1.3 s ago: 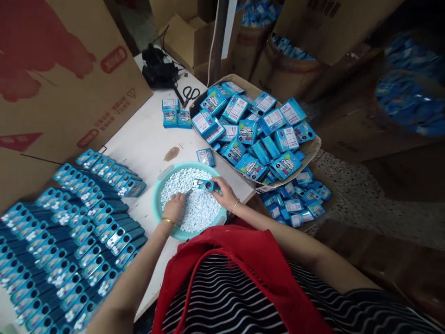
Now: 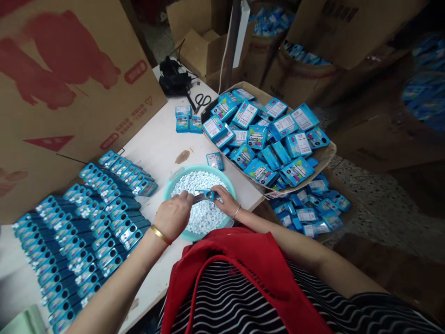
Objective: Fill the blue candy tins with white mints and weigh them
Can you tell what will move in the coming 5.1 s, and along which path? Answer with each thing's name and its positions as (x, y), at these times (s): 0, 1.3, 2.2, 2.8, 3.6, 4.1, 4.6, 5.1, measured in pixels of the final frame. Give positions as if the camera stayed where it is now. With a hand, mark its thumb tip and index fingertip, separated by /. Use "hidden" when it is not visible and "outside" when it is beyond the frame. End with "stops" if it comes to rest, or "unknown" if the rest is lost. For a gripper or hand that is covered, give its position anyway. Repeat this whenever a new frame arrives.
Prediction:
metal scoop: (197, 198) (176, 193) (202, 203) (202, 197) (168, 206) (161, 190) (175, 202) (188, 203)
blue candy tin: (215, 161) (187, 143) (231, 183) (208, 195) (219, 177) (224, 177) (223, 178) (235, 207)
teal bowl of white mints: (200, 201) (200, 201) (200, 201) (200, 201) (202, 195) (197, 193) (195, 196) (195, 196)
left hand: (191, 205)/(194, 201) (169, 201)/(171, 196) (197, 209)/(201, 203) (192, 205)/(197, 205) (178, 212)/(172, 214) (167, 200)/(165, 196) (169, 208)/(170, 207) (181, 208)/(185, 208)
right hand: (214, 199)/(209, 192) (188, 159)/(195, 133) (230, 191)/(233, 181) (215, 200)/(206, 192) (220, 182)/(222, 173) (225, 183)/(227, 173) (223, 177)/(224, 172) (236, 200)/(236, 199)

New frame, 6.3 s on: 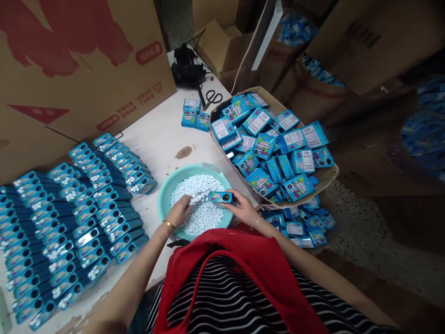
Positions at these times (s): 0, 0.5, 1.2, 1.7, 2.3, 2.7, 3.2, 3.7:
metal scoop: (197, 199) (199, 199) (200, 202) (201, 203) (201, 198) (203, 204) (205, 210) (204, 201)
blue candy tin: (221, 198) (204, 197) (216, 190) (218, 185) (204, 195) (216, 187) (216, 186) (204, 198)
left hand: (193, 205)/(194, 201) (190, 206)/(190, 204) (186, 203)/(190, 201) (195, 209)/(196, 205) (190, 203)/(192, 203) (188, 201)/(193, 199) (195, 215)/(200, 209) (193, 207)/(199, 200)
right hand: (223, 205)/(224, 194) (213, 202)/(207, 194) (217, 197)/(220, 188) (219, 193)/(221, 184) (216, 201)/(207, 192) (219, 193)/(220, 184) (218, 193)/(218, 185) (214, 203)/(207, 195)

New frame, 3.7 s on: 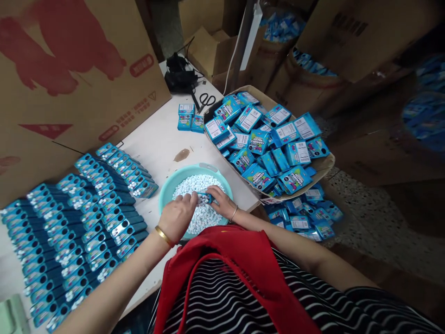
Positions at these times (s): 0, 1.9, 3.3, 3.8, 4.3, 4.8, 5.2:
metal scoop: (200, 199) (169, 191) (160, 219) (112, 216) (178, 210) (166, 206) (202, 203)
blue candy tin: (204, 198) (145, 198) stops
blue candy tin: (186, 109) (164, 138) (201, 199) (206, 202) (198, 193) (214, 198) (207, 218)
left hand: (189, 205)/(195, 199) (168, 201)/(169, 198) (165, 219)/(168, 218) (122, 217)/(127, 215) (183, 218)/(178, 212) (175, 213)/(169, 208) (212, 220)/(208, 204)
right hand: (211, 201)/(203, 194) (164, 149)/(170, 131) (198, 191)/(201, 190) (204, 194)/(207, 190) (199, 197)/(202, 186) (217, 191)/(218, 188) (212, 226)/(211, 198)

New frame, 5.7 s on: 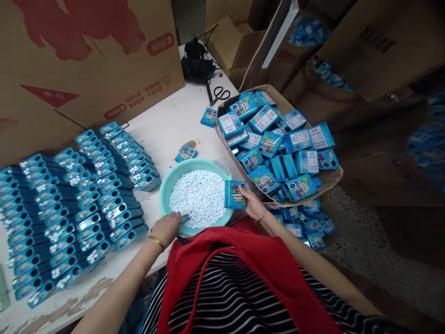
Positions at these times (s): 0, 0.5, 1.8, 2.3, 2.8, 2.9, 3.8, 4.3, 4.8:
metal scoop: (183, 219) hidden (189, 191) (204, 194) (203, 193) (203, 193) (202, 192) (187, 180) (193, 185)
blue candy tin: (236, 194) (237, 193) (219, 184) (208, 192) (223, 181) (223, 180) (209, 190) (218, 184) (221, 178)
left hand: (175, 223)/(177, 221) (207, 195)/(208, 190) (186, 199)/(187, 193) (194, 198)/(198, 201) (187, 204)/(191, 202) (196, 203)/(201, 199) (196, 197)/(198, 192) (181, 187)/(184, 183) (201, 209)/(210, 201)
right hand: (239, 188)/(234, 186) (242, 187)/(236, 186) (221, 191)/(222, 182) (216, 198)/(211, 190) (224, 188)/(229, 181) (224, 188)/(229, 180) (219, 195)/(212, 188) (222, 190)/(222, 182) (222, 185)/(227, 178)

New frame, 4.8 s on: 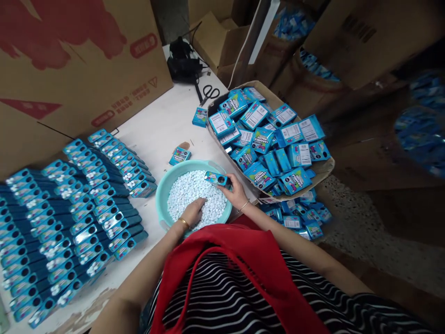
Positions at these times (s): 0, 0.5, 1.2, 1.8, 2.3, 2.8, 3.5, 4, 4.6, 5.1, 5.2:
metal scoop: (189, 189) (197, 194) (185, 183) (205, 200) (198, 196) (199, 194) (146, 185) (139, 194) (174, 198) (203, 202) (198, 200)
blue candy tin: (216, 179) (206, 188) (212, 186) (213, 180) (205, 189) (204, 191) (157, 182) (139, 198) stops
blue candy tin: (180, 156) (180, 156) (180, 156) (180, 156) (180, 156) (180, 156) (180, 156) (192, 160) (213, 168) (224, 180) (221, 181)
left hand: (199, 211)/(208, 203) (187, 206)/(192, 200) (177, 191)/(182, 188) (196, 218)/(205, 208) (187, 205)/(193, 200) (188, 202)/(191, 197) (153, 194)/(147, 186) (138, 204)/(134, 198) (189, 195)/(195, 190) (194, 212)/(199, 205) (189, 210)/(193, 203)
right hand: (218, 186)/(222, 179) (217, 193)/(211, 186) (216, 191)/(214, 183) (215, 187)/(218, 180) (216, 194)/(209, 187) (214, 196)/(208, 189) (182, 162)/(186, 149) unknown

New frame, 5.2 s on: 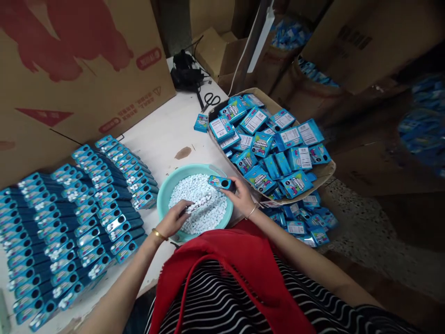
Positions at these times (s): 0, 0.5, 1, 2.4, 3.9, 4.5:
metal scoop: (198, 203) (197, 198) (188, 189) (202, 193) (198, 194) (184, 188)
blue candy tin: (221, 184) (202, 196) (210, 187) (204, 192) (203, 194) (198, 193)
left hand: (190, 213)/(194, 206) (185, 206)/(190, 206) (180, 198)/(185, 194) (191, 200)/(197, 196) (189, 201)/(195, 200) (171, 201)/(186, 187)
right hand: (222, 191)/(225, 181) (211, 200)/(204, 192) (214, 192)/(213, 184) (211, 197)/(205, 189) (211, 198)/(203, 190) (206, 201)/(198, 192)

